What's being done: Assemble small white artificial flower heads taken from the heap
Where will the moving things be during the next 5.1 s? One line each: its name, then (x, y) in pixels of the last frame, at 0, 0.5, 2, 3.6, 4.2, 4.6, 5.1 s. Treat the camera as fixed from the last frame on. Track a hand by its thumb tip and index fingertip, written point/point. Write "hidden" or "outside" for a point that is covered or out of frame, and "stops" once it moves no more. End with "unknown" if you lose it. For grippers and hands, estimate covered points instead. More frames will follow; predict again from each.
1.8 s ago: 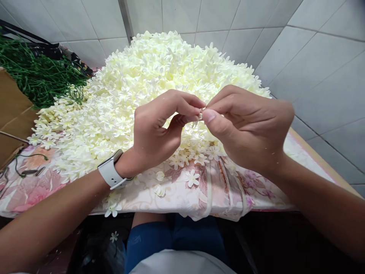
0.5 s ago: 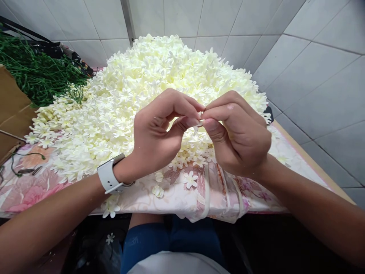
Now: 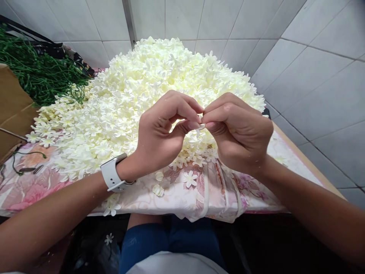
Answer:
small white artificial flower head: (201, 123) (199, 120) (208, 93) (191, 105) (186, 102) hidden hidden
small white artificial flower head: hidden hidden hidden hidden hidden (167, 107) (188, 115)
left hand: (192, 123)/(198, 131) (207, 116)/(198, 120) (192, 107)/(189, 113) (196, 113)/(177, 110) (194, 103)/(184, 104) (177, 121)/(181, 84) (199, 128)/(191, 92)
right hand: (205, 121)/(203, 134) (207, 117)/(202, 131) (211, 92)/(213, 97) (193, 113)/(204, 106) (192, 113)/(194, 105) (185, 126)/(184, 106) (188, 121)/(187, 112)

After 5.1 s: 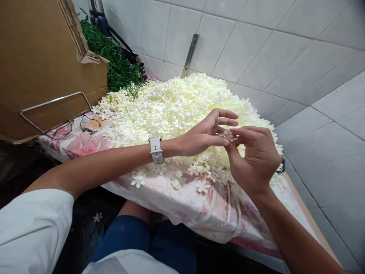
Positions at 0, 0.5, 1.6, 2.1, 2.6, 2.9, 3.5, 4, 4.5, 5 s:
small white artificial flower head: (227, 135) (233, 135) (236, 138) (235, 135) (235, 131) (229, 137) (239, 136) (236, 135) (236, 129) (235, 135)
left hand: (235, 146)/(235, 121) (246, 135)/(236, 130) (252, 152)/(233, 138) (242, 140)/(235, 136) (239, 131)/(226, 135) (220, 136)/(220, 138) (258, 147)/(232, 140) (255, 137)/(227, 144) (250, 129)/(231, 131) (227, 105)/(215, 118)
right hand: (223, 140)/(228, 133) (228, 138)/(239, 140) (237, 136)/(238, 139) (238, 134)/(237, 136) (233, 134)/(234, 133) (230, 140)/(229, 142) (243, 136)/(239, 143) (238, 138)/(236, 139) (236, 136)/(239, 140) (231, 139)/(239, 138)

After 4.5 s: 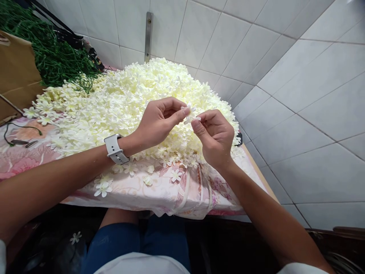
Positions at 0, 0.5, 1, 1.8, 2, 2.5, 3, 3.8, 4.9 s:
left hand: (201, 112)/(188, 117) (180, 91)/(173, 106) (204, 117)/(177, 135) (173, 100)/(176, 94) (140, 104)/(139, 92) (110, 182)/(112, 182) (72, 117)/(70, 113) (46, 110)/(39, 97) (84, 144)/(78, 133)
right hand: (192, 121)/(196, 125) (190, 125)/(195, 123) (188, 126)/(188, 123) (196, 116)/(198, 114) (202, 122)/(201, 125) (146, 184)/(145, 171) (132, 194)/(138, 171) (140, 196)/(140, 182) (158, 202)/(155, 196)

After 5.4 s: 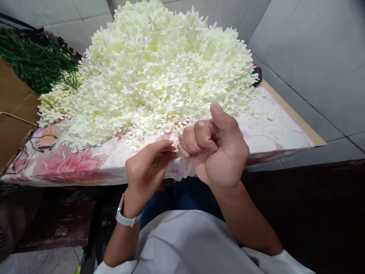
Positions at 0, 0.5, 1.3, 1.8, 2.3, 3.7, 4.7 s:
left hand: (171, 153)/(172, 146) (167, 157)/(168, 145) (167, 154)/(168, 147) (169, 153)/(171, 138) (171, 149)/(175, 140) (176, 150)/(179, 131) (169, 152)/(180, 141)
right hand: (220, 99)/(216, 151) (173, 121)/(195, 159) (160, 123)/(185, 153) (197, 109)/(207, 151) (177, 121)/(194, 156) (197, 117)/(207, 156) (166, 134)/(186, 159)

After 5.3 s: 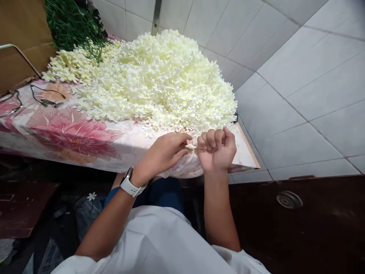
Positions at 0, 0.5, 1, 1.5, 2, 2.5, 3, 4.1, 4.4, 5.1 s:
small white artificial flower head: (191, 146) (199, 100) (194, 68) (185, 89) (186, 91) (185, 90) (185, 96) (191, 85) (190, 87) (185, 88)
left hand: (188, 150)/(192, 144) (204, 104)/(197, 98) (200, 59)/(195, 70) (191, 84)/(185, 92) (190, 94)/(186, 93) (191, 78)/(181, 93) (192, 84)/(180, 99) (191, 90)/(186, 89) (191, 92)/(185, 93) (188, 83)/(176, 93)
right hand: (233, 121)/(219, 148) (209, 107)/(208, 98) (192, 69)/(194, 74) (185, 91)/(192, 96) (188, 91)/(191, 101) (183, 95)/(190, 93) (189, 99)/(194, 99) (188, 92)/(197, 84) (188, 94)/(193, 88) (184, 99)/(197, 90)

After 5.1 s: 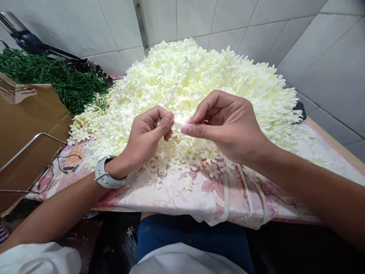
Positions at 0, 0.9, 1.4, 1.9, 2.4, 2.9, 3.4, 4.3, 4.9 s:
small white artificial flower head: (178, 125) (181, 128) (182, 137) (178, 134) (180, 133) (183, 134) (170, 120) (180, 126) (180, 130)
left hand: (181, 117)/(171, 130) (177, 120)/(172, 138) (180, 127)/(177, 145) (177, 121)/(175, 141) (178, 122)/(176, 140) (181, 128)/(180, 142) (173, 108)/(167, 124) (182, 122)/(182, 131) (186, 127)/(182, 137)
right hand: (179, 147)/(199, 123) (180, 131)/(188, 131) (179, 138)/(198, 140) (177, 150)/(180, 125) (178, 149)/(183, 129) (183, 142)/(193, 133) (193, 104)/(210, 100) (175, 141)/(181, 124) (173, 135)/(184, 131)

